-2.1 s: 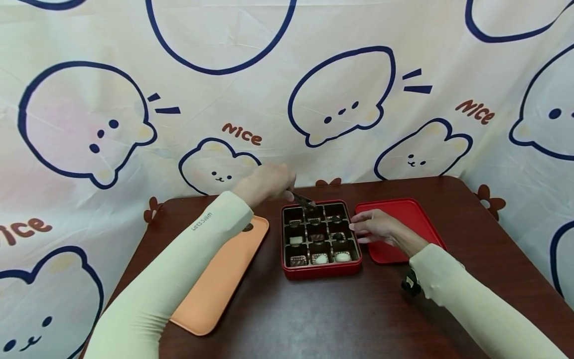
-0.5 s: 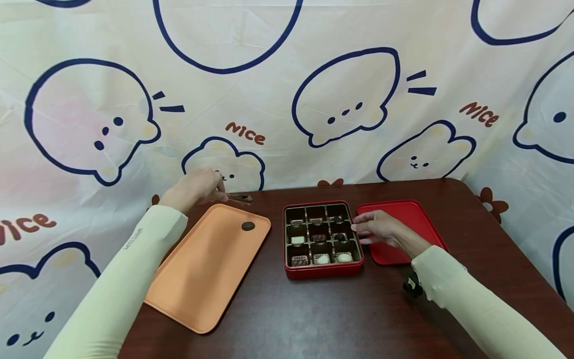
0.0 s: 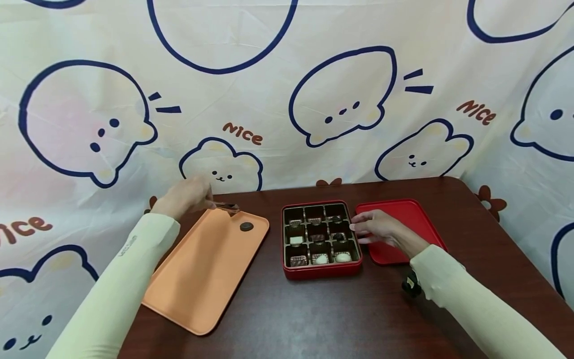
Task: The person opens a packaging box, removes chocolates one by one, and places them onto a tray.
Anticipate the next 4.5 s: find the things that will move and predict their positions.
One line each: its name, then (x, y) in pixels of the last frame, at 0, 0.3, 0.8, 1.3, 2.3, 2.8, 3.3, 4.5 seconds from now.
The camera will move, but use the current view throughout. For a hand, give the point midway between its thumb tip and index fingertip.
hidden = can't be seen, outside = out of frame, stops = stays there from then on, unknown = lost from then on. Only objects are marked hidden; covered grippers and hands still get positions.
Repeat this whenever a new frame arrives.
metal tongs: (222, 205) (216, 209) (209, 212) (208, 212) (236, 190) (259, 193) (272, 195) (306, 204)
light brown square chocolate: (234, 208) (227, 212) (220, 216) stops
left hand: (206, 210) (200, 212) (194, 214) (193, 216) (224, 196) (246, 196) (258, 199) (289, 207)

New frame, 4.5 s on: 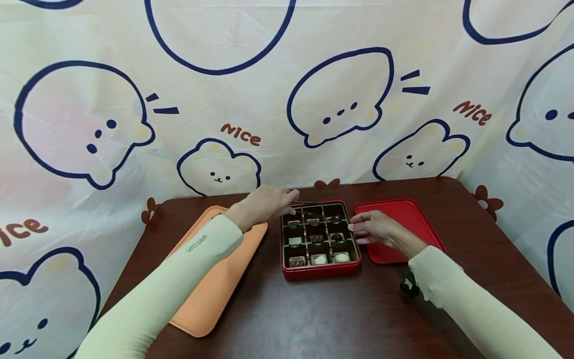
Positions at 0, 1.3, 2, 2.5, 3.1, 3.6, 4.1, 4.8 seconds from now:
metal tongs: (305, 204) (323, 210) (327, 211) (329, 212) (328, 212) (327, 211) (323, 209) (316, 203)
left hand: (288, 207) (308, 210) (312, 210) (315, 213) (314, 212) (314, 213) (308, 209) (303, 202)

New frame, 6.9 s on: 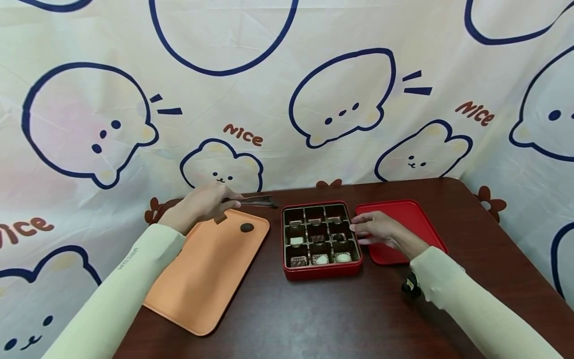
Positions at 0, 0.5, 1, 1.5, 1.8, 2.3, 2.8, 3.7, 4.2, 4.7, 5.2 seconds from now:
metal tongs: (252, 201) (229, 206) (221, 214) (217, 220) (217, 220) (214, 218) (236, 206) (279, 234) (283, 233) (285, 233) (288, 232)
dark square chocolate: (269, 202) (246, 207) (239, 214) (236, 221) (235, 221) stops
left hand: (236, 203) (216, 209) (205, 217) (201, 223) (200, 225) (200, 222) (221, 210) (264, 234) (265, 233) (265, 234) (275, 234)

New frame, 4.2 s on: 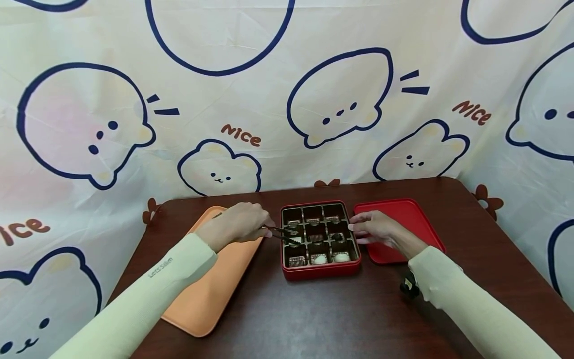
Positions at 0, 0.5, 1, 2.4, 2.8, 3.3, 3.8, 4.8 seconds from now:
metal tongs: (282, 233) (283, 233) (286, 232) (283, 232) (281, 228) (277, 220) (262, 211) (223, 206)
white square chocolate: (295, 240) (295, 240) (296, 239) (297, 236) (296, 232) (293, 223) (279, 214) (239, 206)
left hand: (263, 233) (263, 234) (273, 234) (270, 232) (265, 229) (260, 223) (247, 212) (207, 209)

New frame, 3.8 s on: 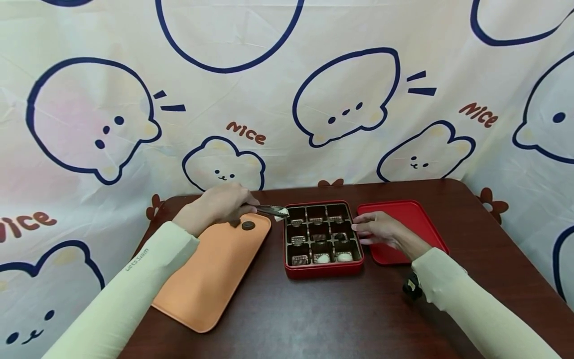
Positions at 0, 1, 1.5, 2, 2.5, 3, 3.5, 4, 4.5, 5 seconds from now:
metal tongs: (266, 209) (227, 203) (211, 208) (198, 216) (195, 225) (195, 225) (216, 208) (253, 210) (275, 218) (296, 223)
white square chocolate: (283, 212) (243, 203) (226, 208) (212, 217) (208, 226) stops
left hand: (251, 210) (212, 206) (196, 212) (182, 219) (179, 227) (180, 227) (202, 213) (238, 213) (260, 220) (280, 222)

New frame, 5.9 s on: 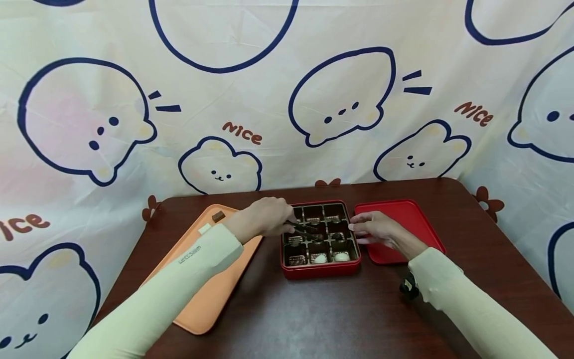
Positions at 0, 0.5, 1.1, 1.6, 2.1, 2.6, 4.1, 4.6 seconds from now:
metal tongs: (303, 226) (306, 229) (310, 230) (309, 230) (307, 224) (301, 215) (244, 213) (233, 225)
dark ridged chocolate: (316, 237) (316, 237) (317, 237) (316, 236) (318, 233) (314, 221) (259, 216) (247, 229)
left hand: (289, 228) (294, 229) (297, 230) (296, 230) (295, 223) (284, 217) (229, 214) (217, 229)

